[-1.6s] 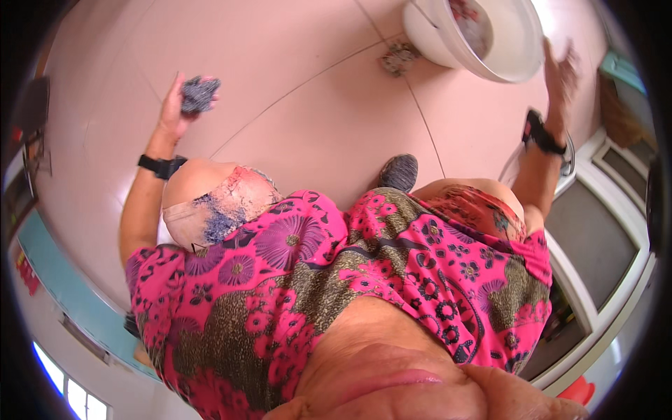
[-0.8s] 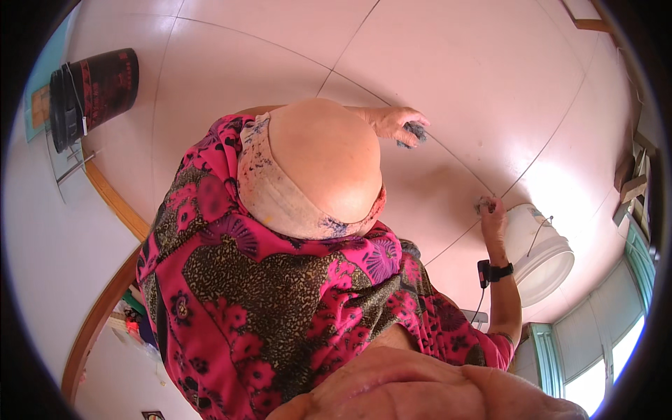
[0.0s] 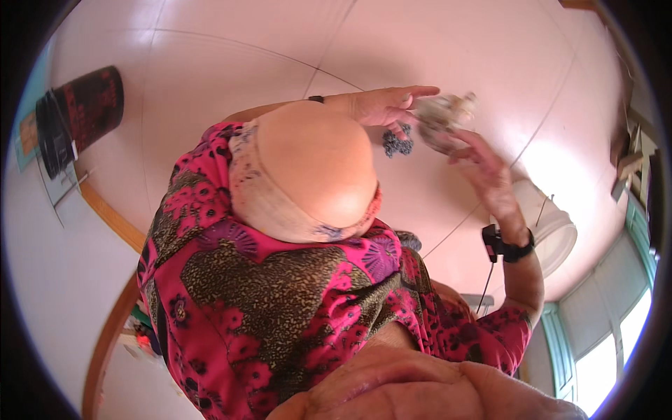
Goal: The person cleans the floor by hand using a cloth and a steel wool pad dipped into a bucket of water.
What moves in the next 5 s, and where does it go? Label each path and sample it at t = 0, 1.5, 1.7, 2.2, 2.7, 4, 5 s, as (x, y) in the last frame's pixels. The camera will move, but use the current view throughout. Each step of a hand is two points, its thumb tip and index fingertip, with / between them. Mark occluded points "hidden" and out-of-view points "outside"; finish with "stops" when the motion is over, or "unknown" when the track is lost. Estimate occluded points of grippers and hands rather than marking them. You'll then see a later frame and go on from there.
gray steel wool pad: (397, 141) (397, 141) (397, 141) (397, 141) (397, 141) (421, 173) (340, 36)
floral patterned cloth: (443, 119) outside outside outside outside (423, 103) (423, 103)
left hand: (413, 102)/(433, 95) (318, 3)/outside outside (378, 16)/outside outside (416, 170)/(429, 162) (345, 37)/(345, 23)
right hand: (470, 162)/(468, 137) (532, 288)/(524, 263) (536, 284)/(529, 262) (544, 286)/(537, 266) (533, 291)/(528, 276) (534, 277)/(529, 267) (530, 260)/(528, 245)

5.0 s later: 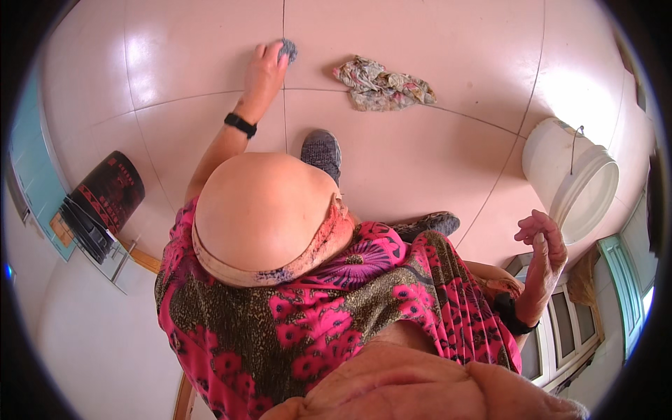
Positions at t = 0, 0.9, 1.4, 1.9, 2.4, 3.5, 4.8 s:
gray steel wool pad: (287, 50) outside outside outside outside hidden outside
left hand: (278, 55)/(272, 44) outside outside outside outside unknown
right hand: (538, 230)/(536, 209) (515, 204)/(510, 184) (454, 110)/(451, 104) (421, 54)/(428, 25) (427, 68)/(438, 36) (420, 64)/(431, 31) (422, 60)/(431, 32)

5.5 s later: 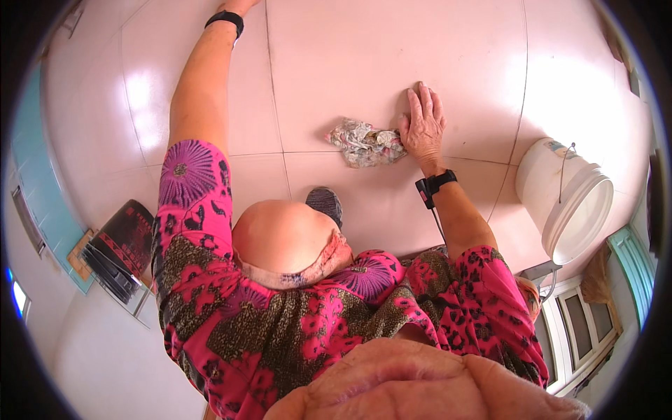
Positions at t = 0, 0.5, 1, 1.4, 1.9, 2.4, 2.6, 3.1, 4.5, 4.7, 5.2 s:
gray steel wool pad: (264, 31) (266, 27) (265, 32) (267, 53) (277, 69) (279, 82) (280, 87) (282, 101) (281, 120) (277, 113) (343, 79)
left hand: outside (259, 38)/(267, 21) (268, 35)/(271, 25) (263, 64)/(269, 48) (272, 81)/(281, 65) (275, 54)/(274, 48) (278, 86)/(282, 77) (277, 106)/(285, 92) (281, 130)/(288, 116) (278, 121)/(285, 108) (345, 94)/(337, 65)

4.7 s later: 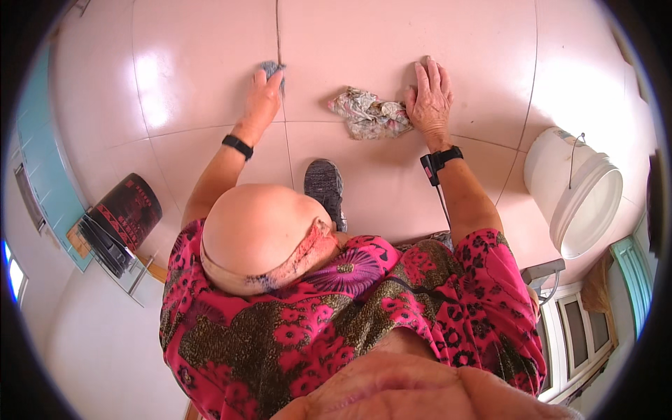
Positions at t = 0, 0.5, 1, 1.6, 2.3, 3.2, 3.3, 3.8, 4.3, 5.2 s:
gray steel wool pad: (273, 75) (344, 38) (486, 100) (496, 117) (494, 115) (486, 113) (489, 105) (490, 110) (491, 111) (478, 104)
floral patterned cloth: (370, 113) (370, 113) (324, 78) outside outside hidden hidden hidden (284, 33) hidden
left hand: (273, 83)/(281, 69) (345, 54)/(337, 23) (316, 111)/(320, 83) (285, 2)/outside (259, 18)/(264, 8) outside outside outside (294, 48)/(280, 18) outside
right hand: (414, 87)/(417, 63) (405, 79)/(413, 57) (488, 89)/(487, 85) (498, 110)/(505, 107) (497, 106)/(503, 106) (489, 105)/(498, 106) (491, 97)/(500, 98) (493, 102)/(503, 100) (495, 104)/(504, 104) (479, 93)/(487, 95)

